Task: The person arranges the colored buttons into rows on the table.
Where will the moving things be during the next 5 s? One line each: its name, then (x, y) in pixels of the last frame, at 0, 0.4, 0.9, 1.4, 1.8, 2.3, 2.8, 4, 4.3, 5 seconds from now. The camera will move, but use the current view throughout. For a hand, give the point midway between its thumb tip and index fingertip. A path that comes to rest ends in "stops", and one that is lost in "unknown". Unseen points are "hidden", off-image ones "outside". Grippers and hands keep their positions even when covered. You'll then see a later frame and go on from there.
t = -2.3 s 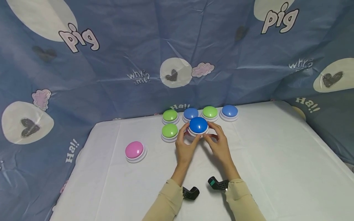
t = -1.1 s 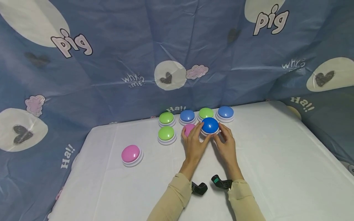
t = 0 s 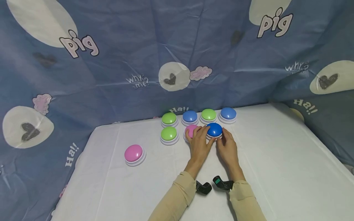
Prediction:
left hand: (209, 131) (208, 132) (207, 132) (198, 133) (173, 136) (137, 142) (131, 149) (131, 157) (132, 157) (135, 155)
right hand: (217, 133) (217, 133) (216, 133) (211, 134) (190, 146) (163, 158) (149, 158) (140, 155) (139, 156) (142, 155)

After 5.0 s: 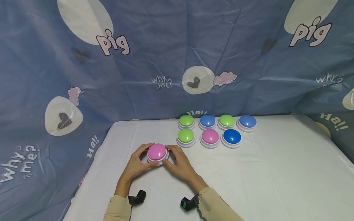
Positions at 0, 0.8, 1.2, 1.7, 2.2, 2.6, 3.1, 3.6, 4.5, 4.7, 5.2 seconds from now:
pink button: (158, 153) (170, 153) (177, 151) (189, 146) (204, 140) (215, 136) (226, 134) (239, 133) (257, 136) stops
left hand: (153, 154) (165, 153) (171, 151) (182, 146) (196, 139) (208, 136) (219, 134) (233, 132) (250, 134) (251, 135) (252, 138)
right hand: (160, 154) (173, 153) (179, 151) (191, 146) (208, 140) (219, 136) (229, 135) (243, 133) (261, 136) stops

